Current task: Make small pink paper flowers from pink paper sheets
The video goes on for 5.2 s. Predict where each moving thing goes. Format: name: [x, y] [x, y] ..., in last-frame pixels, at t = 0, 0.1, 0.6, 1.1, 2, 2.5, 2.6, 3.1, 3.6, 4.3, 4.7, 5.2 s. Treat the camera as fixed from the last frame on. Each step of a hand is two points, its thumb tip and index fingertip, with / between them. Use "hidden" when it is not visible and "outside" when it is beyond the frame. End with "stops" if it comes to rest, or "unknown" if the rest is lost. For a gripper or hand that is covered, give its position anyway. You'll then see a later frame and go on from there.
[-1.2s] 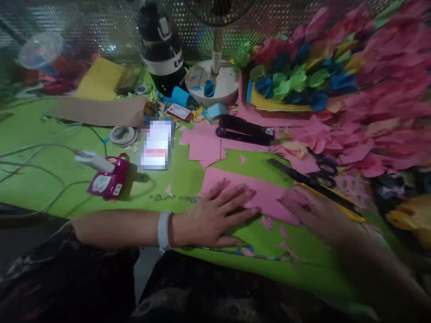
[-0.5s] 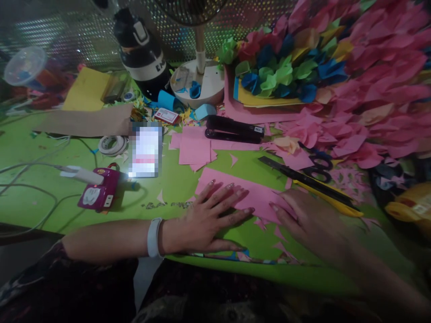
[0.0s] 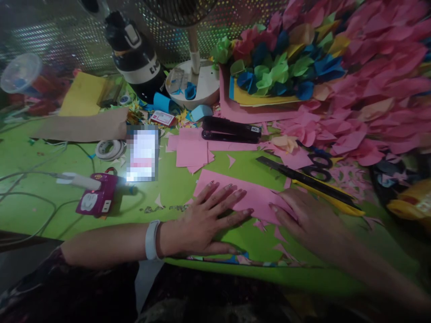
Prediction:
right hand: [276, 203]/[272, 203] [277, 202]/[271, 203] [277, 203]/[273, 204] [277, 203]/[271, 203] [284, 196]/[289, 208] [283, 196]/[287, 206] [285, 197]/[289, 208] [248, 239]/[248, 194] [249, 265]/[248, 204] [259, 232]/[259, 197] [218, 202]/[234, 211] [222, 212]/[242, 215]

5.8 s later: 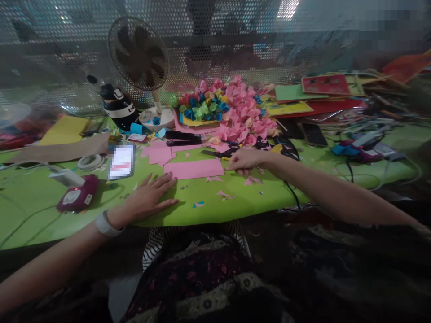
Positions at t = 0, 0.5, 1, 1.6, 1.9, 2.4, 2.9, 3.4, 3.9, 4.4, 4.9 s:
folded pink paper sheet: [194, 169] [201, 169] [195, 170] [168, 176] [169, 174] [171, 173] stops
left hand: [176, 202]/[177, 179] [207, 177]/[193, 184] [190, 181]/[174, 186] unknown
right hand: [222, 174]/[236, 174] [207, 177]/[217, 177] [205, 179]/[218, 178] [188, 176]/[200, 176] [221, 157]/[222, 152] [226, 161]/[226, 157] [219, 163]/[216, 158] [222, 162]/[216, 158] [220, 163]/[213, 159] [221, 161]/[214, 155] [220, 161]/[213, 155]

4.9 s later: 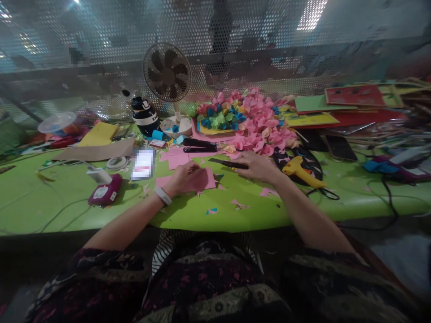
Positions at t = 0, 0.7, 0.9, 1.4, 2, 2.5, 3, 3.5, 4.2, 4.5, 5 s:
folded pink paper sheet: [187, 181] [186, 181] [186, 180] [185, 178] [186, 179] [190, 175] [190, 176] [190, 177] [190, 178] [193, 177] [198, 175]
yellow and black utility knife: [237, 165] [236, 167] [238, 165] [238, 166] [238, 170] [240, 170] [237, 171] [235, 174] [231, 179] [229, 180] [237, 176]
left hand: [203, 170]/[200, 171] [205, 172]/[202, 168] [203, 170]/[201, 167] [202, 169]/[199, 165] [206, 169]/[203, 163] [208, 166]/[208, 160] [204, 195]/[212, 176] stops
right hand: [234, 170]/[227, 163] [233, 170]/[226, 163] [236, 169]/[229, 163] [236, 171]/[228, 166] [234, 173]/[226, 170] [236, 172]/[228, 169] [234, 175]/[227, 171] [233, 178]/[225, 175] [228, 183]/[222, 179] [225, 185]/[220, 182] [235, 179]/[228, 176]

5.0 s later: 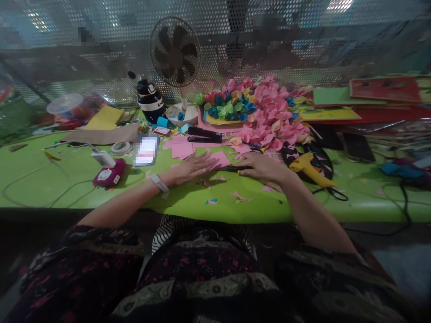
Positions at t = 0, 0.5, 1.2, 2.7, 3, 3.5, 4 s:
yellow and black utility knife: [241, 168] [235, 170] [233, 170] [220, 177] [215, 179] [209, 181] [201, 191]
left hand: [207, 173]/[216, 161] [194, 173]/[203, 164] [200, 175]/[209, 165] [189, 175]/[201, 168] stops
right hand: [239, 172]/[232, 168] [231, 175]/[225, 171] [230, 175]/[223, 172] [217, 182]/[212, 179] [213, 183]/[209, 181] [207, 185]/[205, 184] [205, 193]/[196, 190]

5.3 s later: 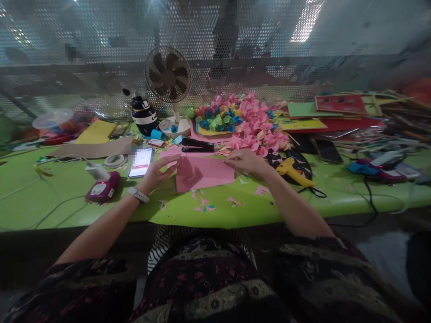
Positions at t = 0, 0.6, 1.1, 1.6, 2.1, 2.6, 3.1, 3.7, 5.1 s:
folded pink paper sheet: [205, 170] [212, 159] [196, 156] [198, 163] [196, 151] [201, 154] [207, 156] [205, 158] [203, 154]
left hand: [178, 167]/[181, 158] [206, 164]/[205, 155] [185, 143]/[198, 152] [195, 152]/[196, 155] [199, 157]/[206, 157] [207, 166]/[210, 164] [212, 172]/[212, 168] [211, 170]/[210, 168] [212, 174]/[209, 163]

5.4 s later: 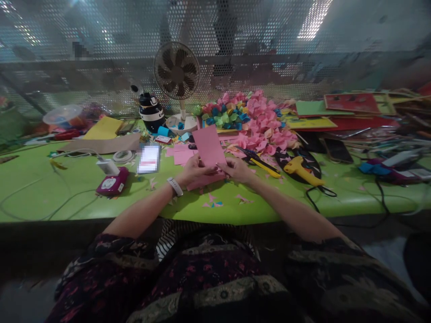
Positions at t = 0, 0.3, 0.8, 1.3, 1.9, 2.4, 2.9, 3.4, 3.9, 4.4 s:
folded pink paper sheet: [209, 148] [208, 149] [215, 154] [214, 155] [208, 156] [220, 151] [216, 167] stops
yellow and black utility knife: [261, 164] [261, 164] [261, 164] [261, 164] [261, 164] [257, 160] [254, 157] [252, 154] [248, 169] [248, 172]
right hand: [215, 166]/[223, 171] [213, 166]/[222, 172] [217, 169]/[220, 169] [226, 167]/[227, 169] [216, 167]/[220, 170] [227, 158]/[230, 162] [230, 159]/[234, 163] [255, 162]/[257, 160] [247, 174]/[243, 169] [246, 177]/[242, 172]

